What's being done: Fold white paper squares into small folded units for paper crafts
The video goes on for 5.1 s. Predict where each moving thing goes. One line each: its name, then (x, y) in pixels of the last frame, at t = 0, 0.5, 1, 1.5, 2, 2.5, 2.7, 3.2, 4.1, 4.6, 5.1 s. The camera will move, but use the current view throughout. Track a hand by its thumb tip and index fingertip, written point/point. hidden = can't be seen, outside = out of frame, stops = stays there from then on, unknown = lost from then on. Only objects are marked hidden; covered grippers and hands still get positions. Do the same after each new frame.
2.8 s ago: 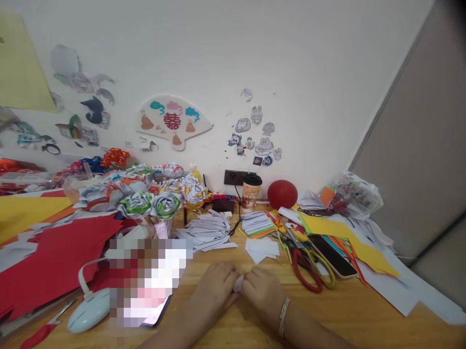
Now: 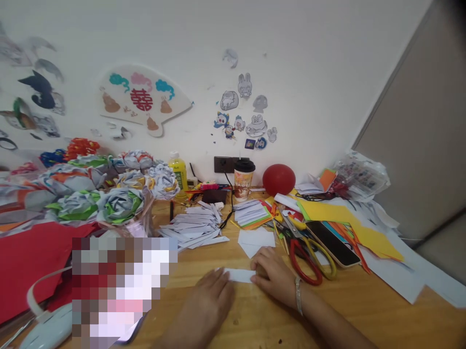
white paper square: (240, 275) (237, 290) (235, 279) (236, 280) (237, 276) (237, 274) (237, 275) (237, 276) (240, 270) (235, 274) (239, 275)
left hand: (230, 293)/(236, 281) (235, 294)/(236, 296) (233, 303)/(228, 312) (237, 296)/(235, 302) (235, 291)/(235, 297) (237, 291)/(234, 294) (237, 292)/(234, 293) (236, 293)/(234, 292) (218, 273)/(231, 265) (221, 284)/(227, 286) (222, 292)/(240, 274)
right hand: (254, 280)/(253, 273) (251, 284)/(239, 297) (242, 301)/(243, 309) (241, 301)/(245, 297) (243, 292)/(245, 294) (244, 290)/(246, 294) (241, 293)/(245, 290) (246, 290)/(244, 284) (255, 272)/(250, 269) (245, 273)/(246, 277) (244, 290)/(238, 288)

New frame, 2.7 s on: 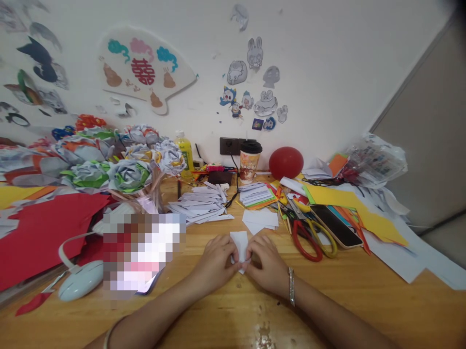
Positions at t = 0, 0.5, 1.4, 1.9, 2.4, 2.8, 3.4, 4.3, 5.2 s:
left hand: (239, 262)/(237, 263) (238, 264)/(237, 263) (223, 246)/(234, 240) (225, 255)/(230, 257) (226, 261)/(243, 247) (234, 269)/(242, 272) (243, 267)/(239, 273) (239, 263)/(239, 264) (238, 264)/(239, 265)
right hand: (243, 264)/(247, 261) (248, 261)/(246, 256) (257, 247)/(252, 244) (248, 247)/(249, 250) (247, 260)/(241, 258) (247, 264)/(246, 264) (246, 270)/(247, 269) (249, 263)/(248, 264) (246, 271)/(246, 262)

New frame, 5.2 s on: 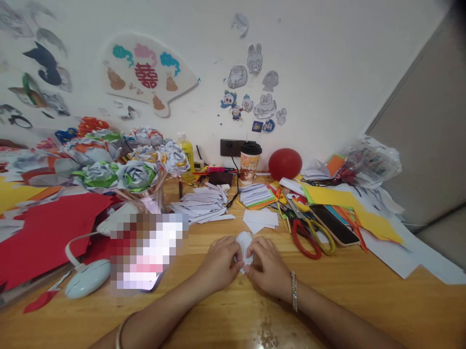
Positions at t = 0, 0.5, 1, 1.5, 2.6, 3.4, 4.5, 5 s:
left hand: (240, 262)/(240, 263) (240, 262)/(235, 261) (229, 250)/(241, 247) (230, 255)/(244, 245) (233, 243)/(232, 251) (227, 252)/(236, 251) (226, 254)/(238, 254) (225, 249)/(230, 257)
right hand: (248, 269)/(248, 260) (244, 268)/(246, 256) (263, 258)/(253, 245) (256, 254)/(259, 253) (255, 244)/(258, 247) (257, 244)/(257, 243) (249, 250)/(246, 247) (248, 249)/(251, 253)

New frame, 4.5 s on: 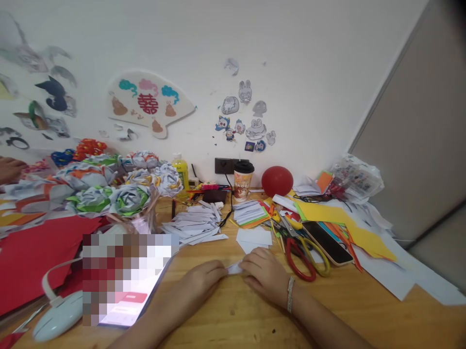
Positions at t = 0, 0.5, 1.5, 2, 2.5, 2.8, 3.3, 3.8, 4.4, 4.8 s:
left hand: (217, 280)/(231, 280) (216, 274)/(222, 283) (216, 278)/(218, 288) (217, 270)/(217, 275) (218, 279)/(224, 282) (219, 277)/(224, 280) (224, 271)/(226, 281) (225, 274)/(218, 280) (221, 274)/(223, 282) (226, 278)/(223, 288)
right hand: (243, 275)/(239, 271) (242, 273)/(244, 278) (240, 275)/(242, 285) (245, 271)/(245, 272) (251, 280)/(240, 277) (250, 278)/(243, 280) (238, 271)/(242, 276) (243, 271)/(244, 275) (241, 277)/(241, 279) (237, 275)/(237, 280)

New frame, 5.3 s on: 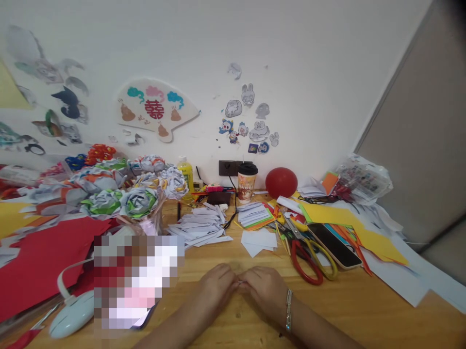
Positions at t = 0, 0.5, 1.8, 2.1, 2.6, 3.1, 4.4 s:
white paper square: (239, 281) (239, 286) (240, 270) (243, 276) (215, 214) hidden hidden
white paper square: hidden hidden hidden hidden hidden (260, 242) (238, 283)
left hand: (237, 281)/(235, 292) (236, 288)/(228, 295) (228, 273)/(222, 290) (229, 278)/(224, 291) (206, 259)/(208, 257) (201, 264)/(209, 258) (214, 284)/(220, 288)
right hand: (238, 285)/(242, 290) (245, 283)/(246, 291) (270, 249)/(258, 253) (253, 268)/(256, 278) (220, 223)/(216, 219) (262, 245)/(259, 240) (254, 286)/(250, 289)

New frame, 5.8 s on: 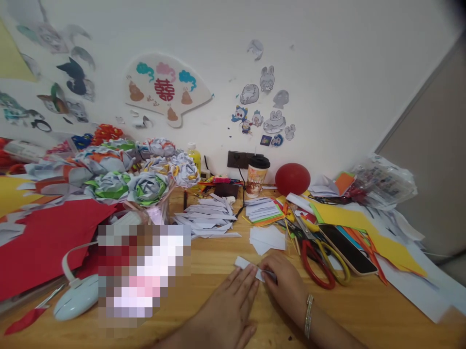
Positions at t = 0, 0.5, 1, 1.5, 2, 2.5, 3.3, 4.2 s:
left hand: (250, 324)/(262, 283) (254, 315)/(252, 279) (253, 313)/(253, 280) (252, 313)/(252, 280) (243, 315)/(251, 282) (228, 280)/(235, 266) (243, 289)/(240, 295) (241, 285)/(243, 289)
right hand: (267, 270)/(261, 275) (266, 271)/(262, 275) (266, 271)/(261, 274) (264, 270)/(261, 272) (272, 280)/(266, 267) (275, 282)/(266, 269) (258, 282)/(252, 290) (251, 281)/(254, 283)

